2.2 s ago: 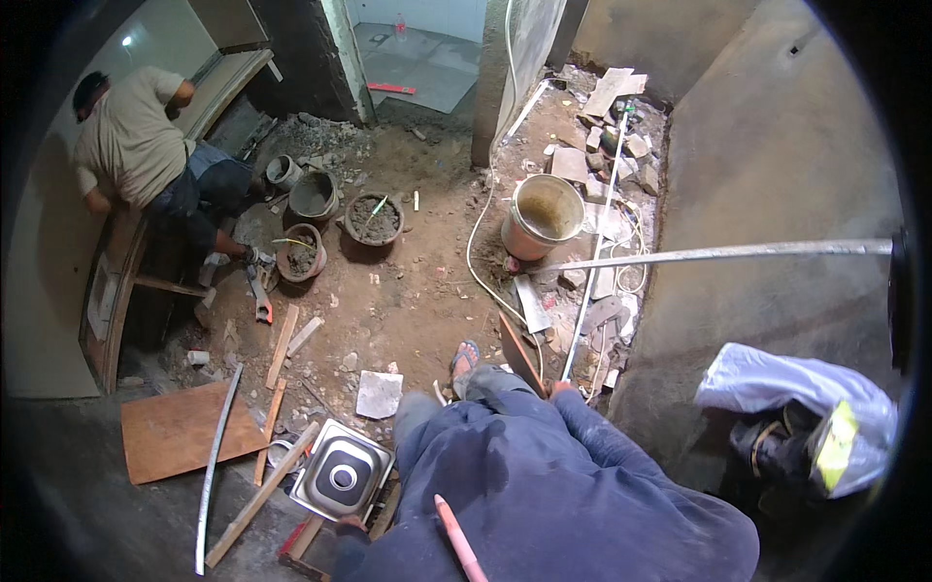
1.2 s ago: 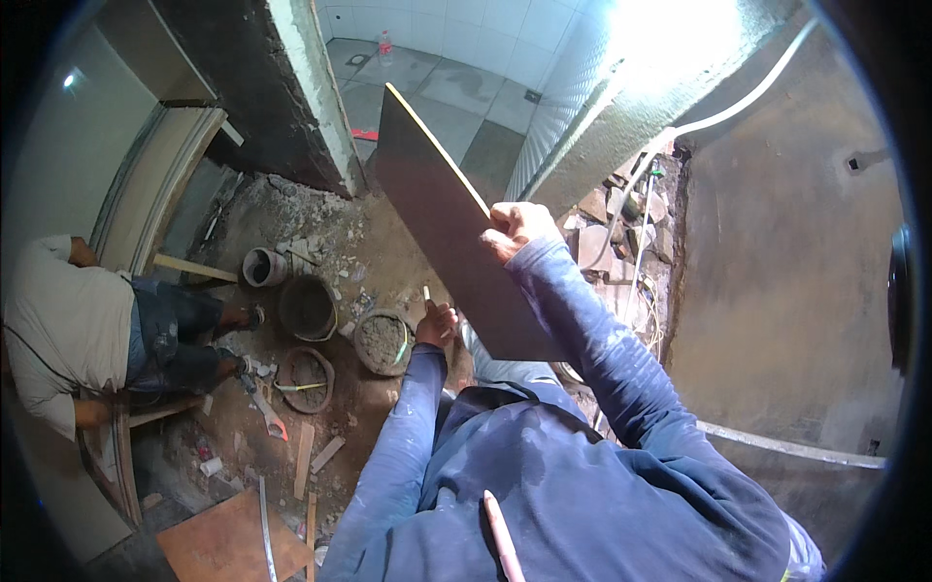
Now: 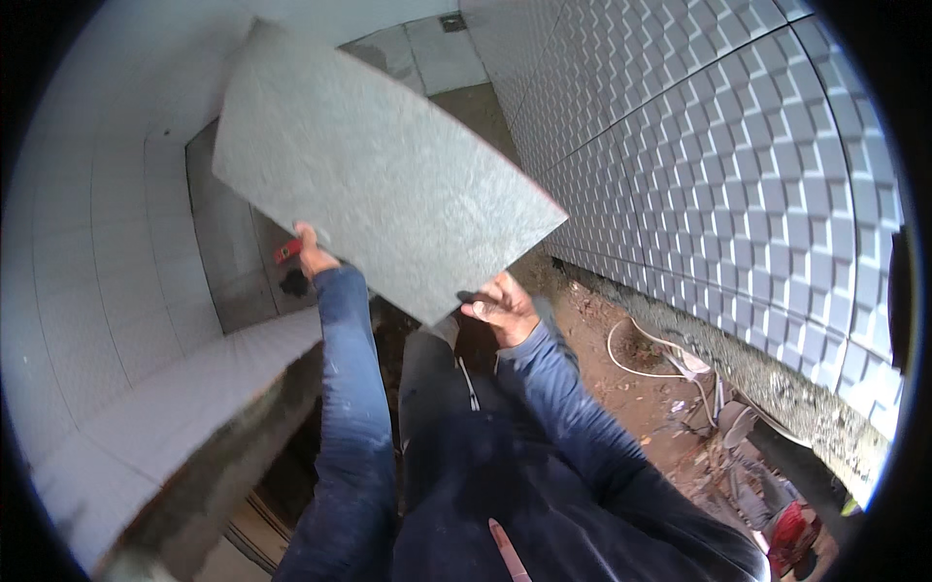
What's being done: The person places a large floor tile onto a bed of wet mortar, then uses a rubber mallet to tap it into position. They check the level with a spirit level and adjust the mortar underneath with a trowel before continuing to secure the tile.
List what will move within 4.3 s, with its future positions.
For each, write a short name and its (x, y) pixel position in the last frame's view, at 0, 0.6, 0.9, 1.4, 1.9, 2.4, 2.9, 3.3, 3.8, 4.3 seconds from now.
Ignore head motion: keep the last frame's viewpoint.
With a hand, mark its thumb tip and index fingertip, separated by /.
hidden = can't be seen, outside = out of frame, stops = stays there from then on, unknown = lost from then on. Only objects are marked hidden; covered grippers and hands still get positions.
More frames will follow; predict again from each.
large grey floor tile: (379, 175) (468, 185) (478, 165) (479, 146) (478, 148) (475, 154) (471, 147) (469, 143) (469, 142) (478, 148)
left hand: (298, 223)/(320, 214) (411, 195)/(421, 207) (434, 164)/(440, 174) (438, 141)/(442, 149) (442, 139)/(440, 147) (455, 136)/(444, 120) (458, 139)/(448, 125) (461, 139)/(453, 125) (460, 149)/(457, 132) (457, 190)/(466, 182)
right hand: (476, 310)/(477, 277) (491, 256)/(494, 256) (496, 216)/(501, 218) (492, 191)/(494, 189) (494, 191)/(496, 191) (493, 185)/(504, 187) (481, 147)/(489, 132) (474, 139)/(486, 125) (478, 154)/(485, 141) (512, 280)/(515, 279)

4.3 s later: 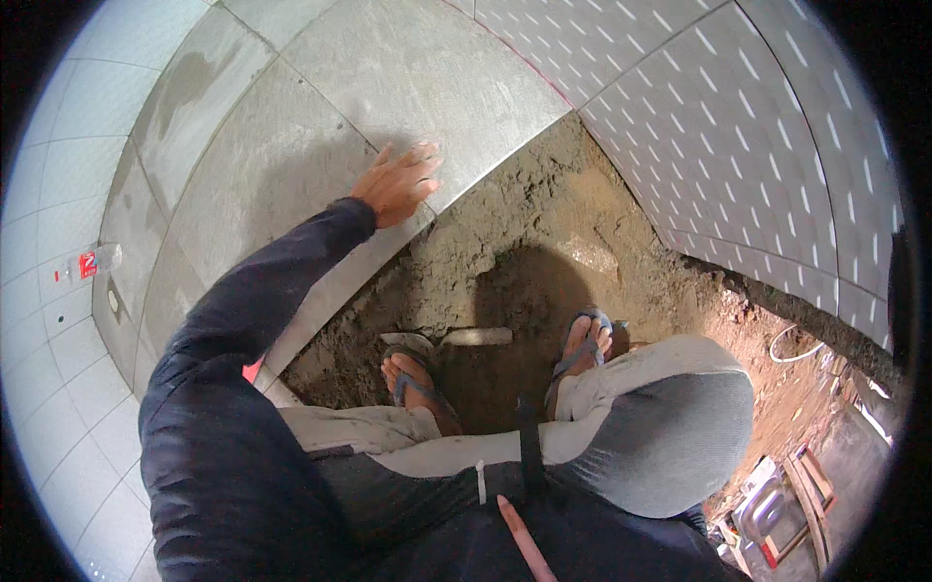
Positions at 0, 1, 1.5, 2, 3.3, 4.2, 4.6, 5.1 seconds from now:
left hand: (422, 189)/(433, 163) (331, 119)/(335, 106) (409, 166)/(411, 135) (213, 164)/(202, 161) (387, 118)/(399, 66) (438, 154)/(431, 130) (380, 149)/(377, 129) (397, 139)/(390, 116)
right hand: (629, 336)/(631, 328) (625, 336)/(635, 321) (620, 470)/(626, 471) (568, 395)/(575, 383) (569, 480)/(577, 495) (570, 474)/(569, 490) (566, 475)/(571, 489) (570, 440)/(577, 429)

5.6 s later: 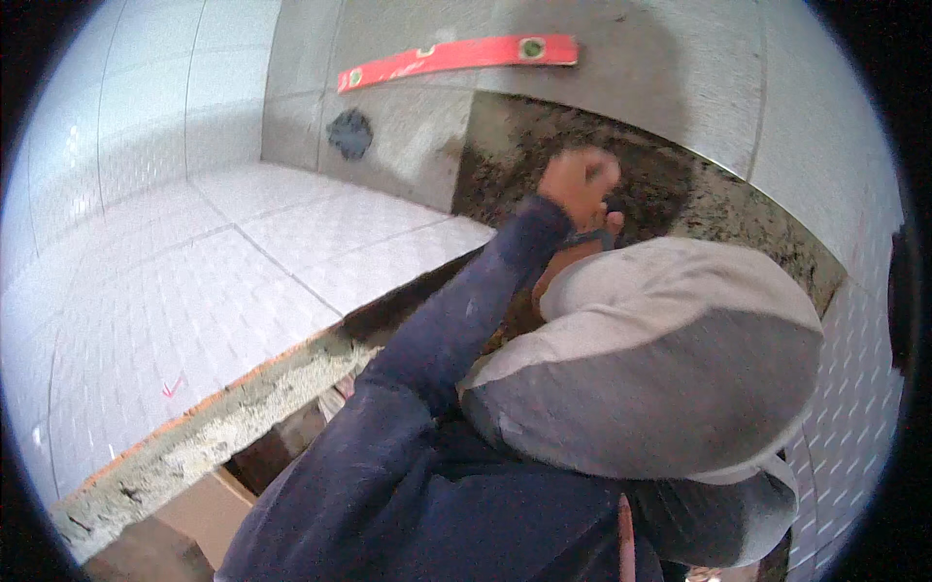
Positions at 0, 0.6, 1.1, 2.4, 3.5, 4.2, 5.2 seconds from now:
rubber mallet with wooden handle: hidden hidden hidden (856, 158) hidden (862, 162) (835, 244)
left hand: (615, 172)/(610, 169) (460, 353)/(438, 342) (448, 351)/(436, 338) (812, 95)/(809, 66) (791, 87)/(782, 45) (790, 90)/(785, 50) (796, 111)/(797, 75)
right hand: (606, 256)/(612, 237) (632, 296)/(637, 287) (689, 384)/(687, 381) (838, 167)/(840, 164) (850, 124)/(848, 128) (845, 190)/(839, 213) (810, 266)/(807, 279)

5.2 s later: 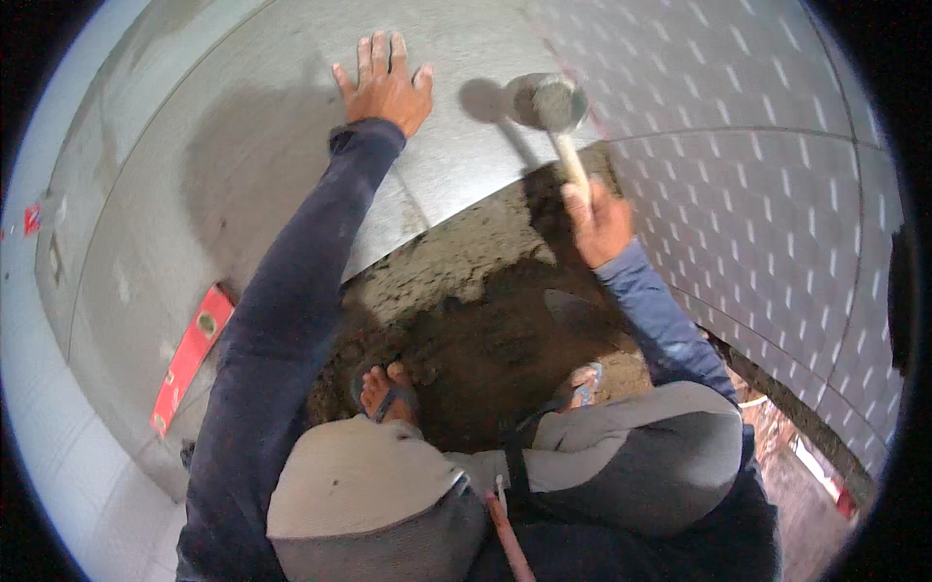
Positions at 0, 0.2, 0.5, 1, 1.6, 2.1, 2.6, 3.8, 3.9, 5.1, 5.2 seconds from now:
rubber mallet with wooden handle: (565, 145) (564, 150) (558, 340) (507, 397) (507, 397) (507, 397) (507, 397) (507, 397) (507, 397) (533, 310) (571, 211)
metal trowel with wooden handle: (585, 314) (585, 314) (585, 314) (585, 314) (522, 205) (573, 228) (616, 196) (487, 255) (479, 248) (629, 304) (629, 304)
left hand: (425, 70)/(398, 35) (445, 81)/(429, 42) (446, 81)/(432, 41) (459, 86)/(448, 45) (452, 86)/(441, 46) (450, 88)/(439, 47) (451, 88)/(440, 47) (458, 86)/(447, 46) (458, 86)/(447, 46) (457, 114)/(455, 71) (454, 114)/(452, 72)
right hand: (563, 192)/(574, 197) (566, 196)/(579, 202) (564, 372)/(566, 359) (617, 342)/(624, 322) (566, 234)/(562, 206) (617, 266)/(621, 246) (652, 233)/(654, 215) (557, 289)/(525, 248) (550, 279)/(521, 240) (564, 295)/(568, 286) (577, 256)/(578, 256)

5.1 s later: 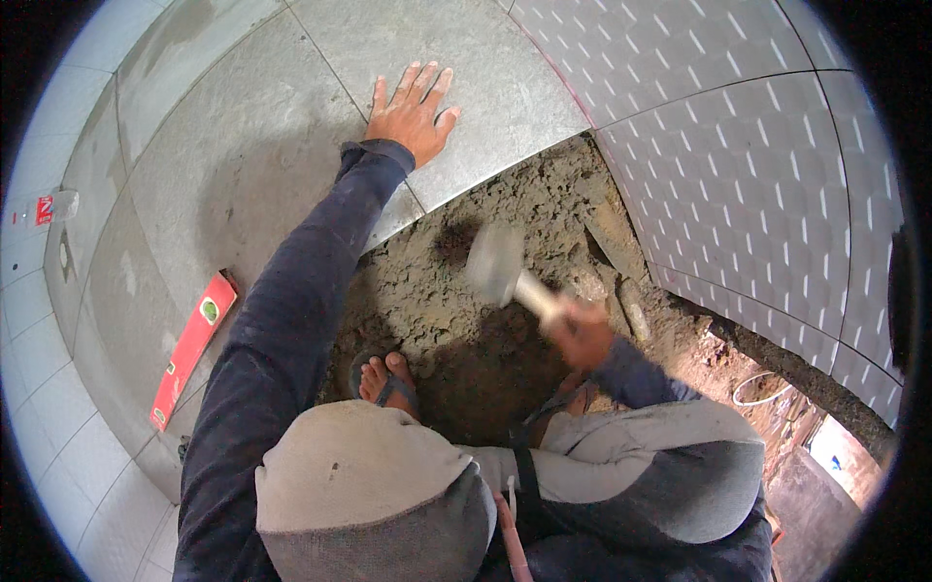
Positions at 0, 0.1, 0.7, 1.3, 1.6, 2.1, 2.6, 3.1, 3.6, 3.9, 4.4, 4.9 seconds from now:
rubber mallet with wooden handle: (527, 291) (559, 189) (560, 147) (556, 129) (566, 131) outside (482, 5) outside (491, 102) (518, 116) (528, 124) (530, 139)
left hand: (450, 112)/(448, 72) (448, 113)/(445, 74) (450, 111)/(449, 73) (470, 102)/(472, 66) (469, 100)/(469, 63) (438, 75)/(417, 38) (437, 72)/(416, 35) (416, 83)/(382, 48) (422, 83)/(393, 48) (423, 83)/(399, 49) (430, 89)/(411, 54) (433, 87)/(422, 53)
right hand: (559, 280)/(564, 273) (569, 237)/(571, 240) (555, 172)/(561, 182) (550, 167)/(559, 182) (551, 164)/(562, 179) (523, 53)/(529, 73) (490, 49)/(503, 65) (441, 38)/(458, 52) (510, 138)/(525, 148) (529, 165)/(545, 171) (531, 174)/(547, 185) (523, 187)/(535, 193)

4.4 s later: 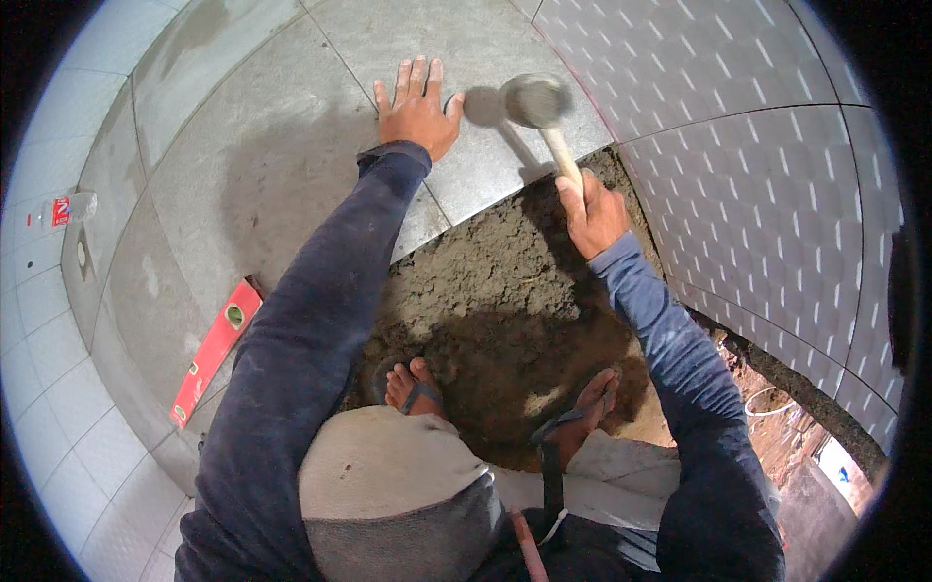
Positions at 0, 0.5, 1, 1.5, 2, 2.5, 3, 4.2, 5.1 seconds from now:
rubber mallet with wooden handle: (556, 143) (550, 158) (566, 162) (559, 170) (534, 192) (526, 192) (551, 252) (508, 29) (556, 161)
left hand: (456, 97)/(436, 60) (460, 95)/(448, 60) (492, 99)/(491, 63) (482, 89)/(481, 56) (477, 91)/(479, 58) unknown
right hand: (558, 187)/(573, 197) (550, 201)/(562, 206) (553, 193)/(565, 207) (547, 203)/(563, 211) (536, 224)/(552, 232) (534, 231)/(541, 243) (543, 255)/(510, 272) (516, 48)/(532, 61) (552, 192)/(569, 198)

